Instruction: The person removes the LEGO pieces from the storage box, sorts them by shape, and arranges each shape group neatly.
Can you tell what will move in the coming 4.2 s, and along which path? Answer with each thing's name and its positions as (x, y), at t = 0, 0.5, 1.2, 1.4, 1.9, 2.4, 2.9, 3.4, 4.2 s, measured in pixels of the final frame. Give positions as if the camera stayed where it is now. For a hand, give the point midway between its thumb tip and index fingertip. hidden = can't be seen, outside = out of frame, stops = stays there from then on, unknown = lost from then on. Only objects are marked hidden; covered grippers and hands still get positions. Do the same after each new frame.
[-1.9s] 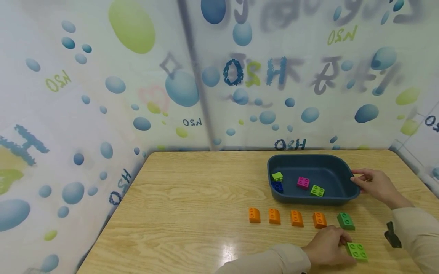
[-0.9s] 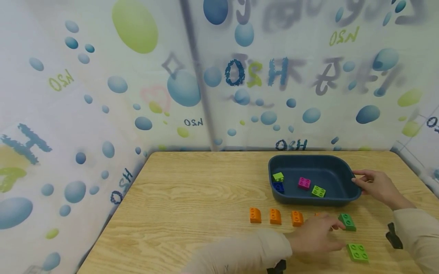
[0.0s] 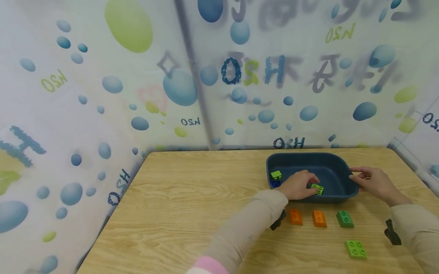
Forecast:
lime green flat six-stud brick: (317, 189) (317, 189) (317, 190) (316, 191) (315, 191) (314, 191) (314, 186) (311, 178) (321, 209)
left hand: (315, 187) (317, 188) (314, 189) (314, 190) (313, 191) (311, 190) (311, 186) (308, 180) (318, 211)

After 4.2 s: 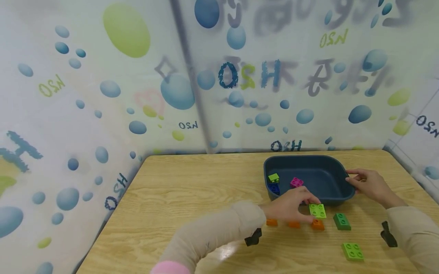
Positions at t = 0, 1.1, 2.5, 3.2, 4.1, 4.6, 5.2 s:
lime green flat six-stud brick: (318, 211) (326, 246) stops
left hand: (314, 213) (324, 247) (322, 249) (316, 239) (302, 190) (298, 183) (297, 183)

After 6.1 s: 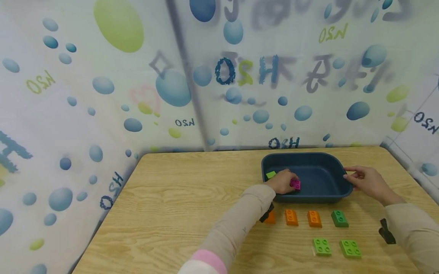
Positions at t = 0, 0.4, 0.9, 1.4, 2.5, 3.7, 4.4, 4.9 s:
magenta flat six-stud brick: (295, 184) (295, 184) (297, 180) (297, 187) (298, 239) (295, 246) stops
left hand: (293, 185) (293, 185) (295, 182) (295, 188) (296, 240) (294, 249) stops

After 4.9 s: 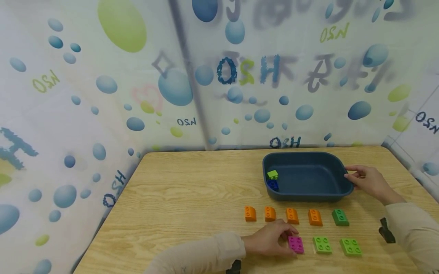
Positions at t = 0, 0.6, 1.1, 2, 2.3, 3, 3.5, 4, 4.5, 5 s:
small lime green square brick: (272, 175) (272, 175) hidden hidden hidden hidden (284, 178) (289, 180) (292, 180) (293, 180)
left hand: (293, 245) (283, 216) (280, 183) (283, 177) (284, 176) (282, 174) (283, 177) (285, 177) (289, 178) (292, 180)

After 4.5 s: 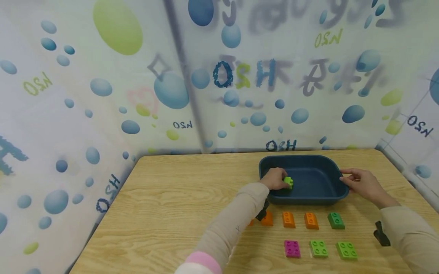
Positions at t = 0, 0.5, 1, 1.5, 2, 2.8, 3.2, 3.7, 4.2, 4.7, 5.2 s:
small lime green square brick: (288, 183) (290, 183) (291, 180) (287, 182) (283, 193) (275, 236) (271, 244) stops
left hand: (286, 181) (289, 183) (289, 180) (284, 182) (279, 194) (271, 236) (266, 244) (264, 247) (264, 250) (269, 249) (268, 249)

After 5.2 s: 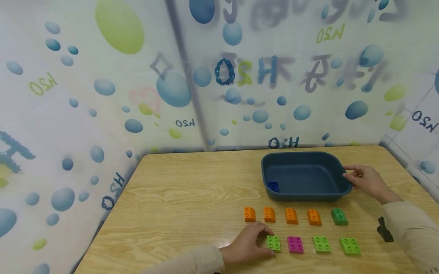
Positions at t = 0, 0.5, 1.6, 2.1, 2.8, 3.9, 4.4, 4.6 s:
dark blue square brick: (273, 186) (273, 186) (273, 186) hidden hidden (286, 186) stops
left hand: (271, 245) (270, 245) (273, 233) (285, 201) (282, 183) (287, 186) stops

